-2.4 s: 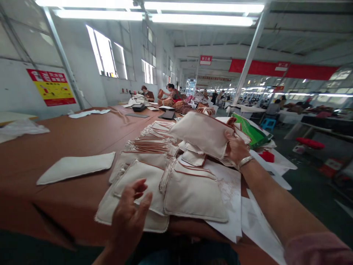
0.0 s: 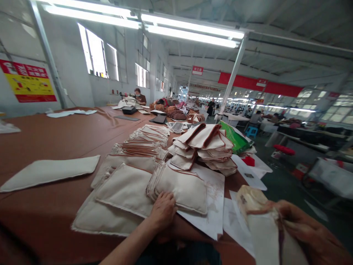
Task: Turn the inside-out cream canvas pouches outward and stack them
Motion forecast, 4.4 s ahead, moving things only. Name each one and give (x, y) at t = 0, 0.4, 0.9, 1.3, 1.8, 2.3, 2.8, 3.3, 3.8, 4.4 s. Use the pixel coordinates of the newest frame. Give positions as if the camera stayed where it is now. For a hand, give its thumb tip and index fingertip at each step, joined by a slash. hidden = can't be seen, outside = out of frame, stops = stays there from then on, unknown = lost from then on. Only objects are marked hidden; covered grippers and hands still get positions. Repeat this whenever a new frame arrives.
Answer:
cream canvas pouch with brown trim: (273, 239) (191, 257) outside outside outside outside outside outside outside outside
left hand: (180, 208)/(181, 205) (190, 214)/(198, 224) (186, 258)/(184, 254) (188, 236)/(179, 254) (193, 247)/(186, 250) (193, 236)/(189, 249) (201, 250)/(192, 252) (188, 248)/(189, 254) (195, 234)/(201, 262) (207, 263)/outside
right hand: (276, 218)/(268, 220) (201, 231)/(200, 233) (193, 252)/(193, 248) (195, 238)/(197, 257) (196, 233)/(200, 255) (195, 244)/(198, 255) (196, 244)/(200, 256) (194, 245)/(200, 250) (203, 257)/(199, 259) (216, 257)/(206, 255)

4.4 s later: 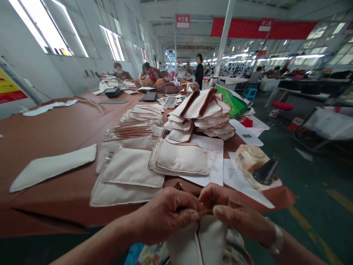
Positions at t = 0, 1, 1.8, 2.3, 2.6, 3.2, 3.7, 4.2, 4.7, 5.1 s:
cream canvas pouch with brown trim: (197, 239) (200, 236) (197, 236) (190, 235) (187, 235) (193, 235) (197, 234) (206, 231) (187, 228) (171, 242)
left hand: (203, 217)/(196, 228) (202, 207)/(183, 219) (194, 218)/(190, 224) (201, 213)/(192, 221) (198, 212)/(190, 220) (198, 212)/(186, 219) (204, 208)/(190, 219) (203, 236)/(177, 225) (149, 221)/(159, 209) (191, 235)/(187, 223)
right hand: (211, 211)/(203, 210) (206, 197)/(212, 217) (208, 206)/(204, 206) (205, 215)/(194, 210) (208, 224)/(197, 219) (197, 209)/(209, 217) (199, 202)/(210, 212) (204, 194)/(200, 193) (206, 205)/(214, 209) (194, 203)/(185, 193)

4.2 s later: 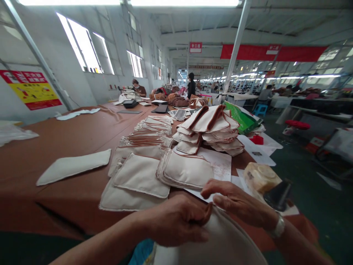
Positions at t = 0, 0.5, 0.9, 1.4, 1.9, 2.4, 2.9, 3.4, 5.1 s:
cream canvas pouch with brown trim: (212, 241) (194, 238) (179, 247) (185, 244) (193, 236) (200, 240) (202, 240) (204, 242) (221, 238)
left hand: (209, 245)/(185, 231) (159, 226)/(167, 217) (199, 243)/(194, 231) (189, 223)/(181, 218) (189, 215)/(190, 219) (193, 219)/(193, 223) (209, 219)/(193, 222) (197, 218)/(196, 224) (215, 217)/(212, 225)
right hand: (212, 204)/(208, 205) (213, 217)/(220, 224) (202, 214)/(193, 202) (193, 209)/(197, 223) (194, 206)/(198, 217) (196, 216)/(201, 221) (201, 212)/(205, 222) (204, 213)/(207, 223) (221, 218)/(223, 219)

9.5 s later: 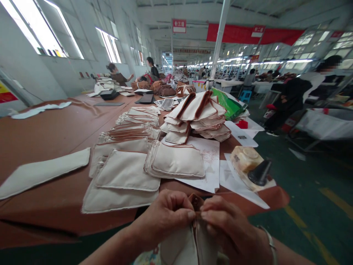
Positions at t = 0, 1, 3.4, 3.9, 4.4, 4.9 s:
cream canvas pouch with brown trim: (189, 239) (197, 235) (192, 103) stops
cream canvas pouch with brown trim: (178, 159) (178, 159) (185, 155) (185, 157) (165, 211) (171, 242)
left hand: (199, 216)/(191, 223) (200, 229)/(191, 214) unknown
right hand: (216, 227)/(204, 219) (201, 207)/(204, 220) (174, 148)/(173, 140) (172, 140)/(171, 140) (174, 182)/(174, 184) (179, 203)/(177, 207)

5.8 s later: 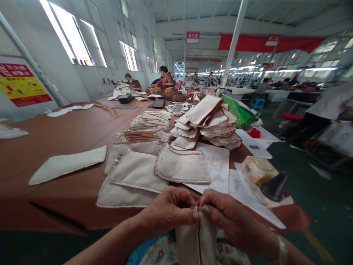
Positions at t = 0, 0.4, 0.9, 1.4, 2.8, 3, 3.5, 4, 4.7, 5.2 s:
cream canvas pouch with brown trim: (197, 237) (201, 236) (199, 234) (200, 233) (202, 237) (202, 238) (204, 241) (203, 242) (201, 248) (207, 252)
left hand: (202, 219)/(196, 219) (194, 218)/(197, 217) (201, 219)/(193, 216) (205, 218)/(195, 214) (208, 217)/(198, 217) (200, 220)/(200, 217) (198, 215)/(199, 220) (205, 215)/(200, 223) (206, 217)/(197, 228) (209, 228)/(196, 235)
right hand: (203, 208)/(206, 218) (201, 203)/(206, 215) (200, 203)/(203, 213) (200, 202)/(203, 211) (200, 211)/(205, 216) (199, 211)/(205, 216) (202, 217)/(205, 213) (203, 210)/(204, 214) (211, 229)/(200, 231) (211, 223)/(220, 239)

